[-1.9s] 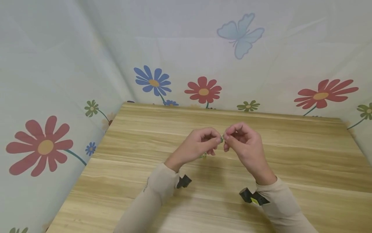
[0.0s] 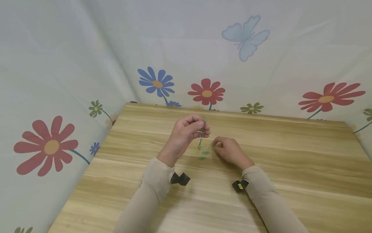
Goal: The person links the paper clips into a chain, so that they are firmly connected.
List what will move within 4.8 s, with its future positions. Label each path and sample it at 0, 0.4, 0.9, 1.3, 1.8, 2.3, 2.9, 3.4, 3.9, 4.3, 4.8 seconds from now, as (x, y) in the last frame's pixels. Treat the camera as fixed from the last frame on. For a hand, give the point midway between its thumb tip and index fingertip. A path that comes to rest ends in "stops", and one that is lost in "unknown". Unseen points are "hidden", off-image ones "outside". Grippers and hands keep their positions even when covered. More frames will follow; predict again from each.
paper clip chain: (201, 137) (198, 135) (200, 137) (198, 139) (199, 140) (199, 141) (194, 137) stops
white paper clip: (206, 150) (207, 142) (209, 131) (212, 124) (215, 123) (208, 121) (199, 117) (201, 117) stops
right hand: (210, 146) (200, 149) (206, 130) (208, 126) (213, 123) (207, 124) (202, 140) (202, 144) (204, 146) (205, 149) (207, 152)

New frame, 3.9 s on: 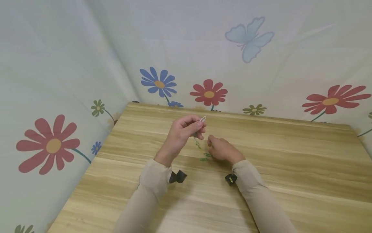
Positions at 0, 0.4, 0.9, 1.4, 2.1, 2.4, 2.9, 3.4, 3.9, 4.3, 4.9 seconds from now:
paper clip chain: (196, 138) (194, 139) (195, 141) (193, 141) (194, 140) (193, 144) (195, 148) (202, 149) (197, 145) stops
white paper clip: (203, 120) (204, 120) (204, 121) (201, 120) (202, 121) (205, 124) (211, 130) hidden hidden hidden hidden
green paper clip: hidden hidden hidden (215, 149) (217, 139) (212, 130) (215, 130) (214, 132) (210, 128) (209, 127) (212, 130)
green paper clip: (223, 153) (223, 153) (223, 153) (223, 153) (223, 153) (223, 153) (223, 153) (223, 153) (223, 153) (224, 148) (227, 141)
left hand: (200, 125) (200, 126) (201, 126) (198, 126) (199, 126) (202, 130) (204, 136) (210, 136) (205, 130) (203, 129) (206, 131)
right hand: (205, 147) (207, 150) (208, 152) (211, 148) (209, 142) (210, 128) (215, 129) (213, 131) (221, 149) (220, 154) (223, 153)

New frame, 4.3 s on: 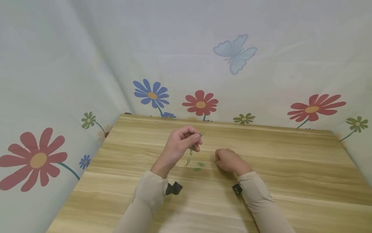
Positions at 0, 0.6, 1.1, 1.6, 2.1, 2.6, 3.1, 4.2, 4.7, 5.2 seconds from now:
paper clip chain: (191, 152) (193, 154) (197, 156) (198, 157) (198, 157) (197, 159) (199, 155) (200, 153) (199, 155) (193, 153)
green paper clip: (202, 134) (204, 136) (211, 141) (211, 142) hidden hidden hidden hidden hidden hidden
green paper clip: (217, 155) (219, 147) (221, 140) (216, 139) (212, 140) stops
left hand: (196, 136) (199, 138) (204, 142) (206, 143) (206, 143) (204, 143) (204, 140) (205, 140) (204, 140) (200, 140)
right hand: (213, 162) (217, 161) (216, 140) (214, 139) (211, 139) (211, 140) (210, 138) (211, 136) (207, 138) (213, 137)

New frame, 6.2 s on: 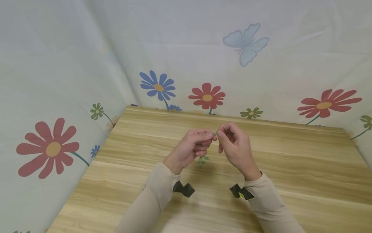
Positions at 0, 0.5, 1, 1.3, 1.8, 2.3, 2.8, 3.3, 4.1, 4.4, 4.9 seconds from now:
paper clip chain: (201, 153) (200, 150) (192, 149) (191, 146) (191, 148) (192, 148) (194, 148) (196, 149) (199, 148) (205, 151) (195, 149)
green paper clip: (214, 133) (214, 131) (204, 127) (202, 125) (206, 129) (205, 129) (209, 132) hidden hidden hidden hidden
green paper clip: (206, 158) (206, 158) (206, 158) (206, 158) (204, 158) (208, 149) (215, 135) (213, 136) (221, 132) (220, 131) (215, 126)
left hand: (209, 137) (208, 136) (203, 131) (200, 128) (202, 131) (202, 129) (203, 131) (204, 132) (207, 135) (211, 136) (206, 134)
right hand: (213, 133) (214, 131) (207, 146) (204, 154) (203, 157) (204, 152) (213, 135) (210, 134) (219, 129) (217, 131) (214, 130)

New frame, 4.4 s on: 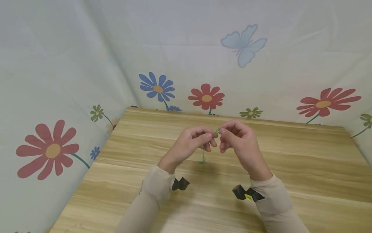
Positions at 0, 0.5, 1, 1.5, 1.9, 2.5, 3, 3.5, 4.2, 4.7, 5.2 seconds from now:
paper clip chain: (204, 151) (194, 149) (196, 143) (195, 141) (196, 143) (196, 145) (196, 146) (195, 145) (195, 145) (189, 150) (192, 159)
green paper clip: (218, 131) (212, 126) (206, 121) (202, 118) (204, 119) (205, 122) (205, 124) (204, 123) (204, 122) (210, 125) (218, 135)
yellow paper clip: hidden (209, 151) (209, 151) hidden hidden hidden hidden hidden hidden (221, 133) (224, 128)
left hand: (210, 136) (205, 134) (199, 128) (197, 126) (198, 127) (198, 129) (198, 130) (198, 129) (198, 129) (202, 131) (210, 139)
right hand: (216, 130) (213, 130) (206, 144) (206, 147) (205, 150) (208, 152) (211, 156) (212, 154) (216, 160) (217, 136) (221, 130)

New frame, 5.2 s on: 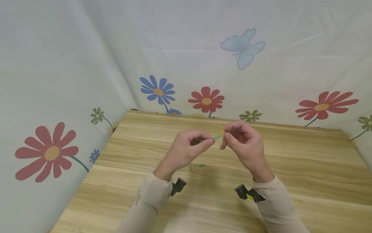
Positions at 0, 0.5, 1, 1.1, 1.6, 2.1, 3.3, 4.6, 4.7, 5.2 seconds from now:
paper clip chain: (191, 161) (187, 156) (193, 160) (194, 158) (187, 153) (190, 154) (187, 161) (246, 135) (251, 133) (260, 138)
yellow paper clip: (223, 131) (220, 136) (214, 142) (211, 140) (201, 125) (202, 125) (212, 135) (278, 119) (286, 116) (305, 117)
dark green paper clip: (202, 166) (202, 166) (202, 166) (202, 166) (202, 166) hidden (217, 133) (287, 115) (296, 114) (314, 114)
left hand: (209, 141) (202, 135) (208, 143) (206, 141) (194, 132) (197, 132) (207, 139) (213, 150) (213, 151) (210, 147)
right hand: (220, 133) (220, 138) (216, 137) (215, 134) (198, 159) (199, 165) (214, 135) (286, 112) (295, 112) (311, 112)

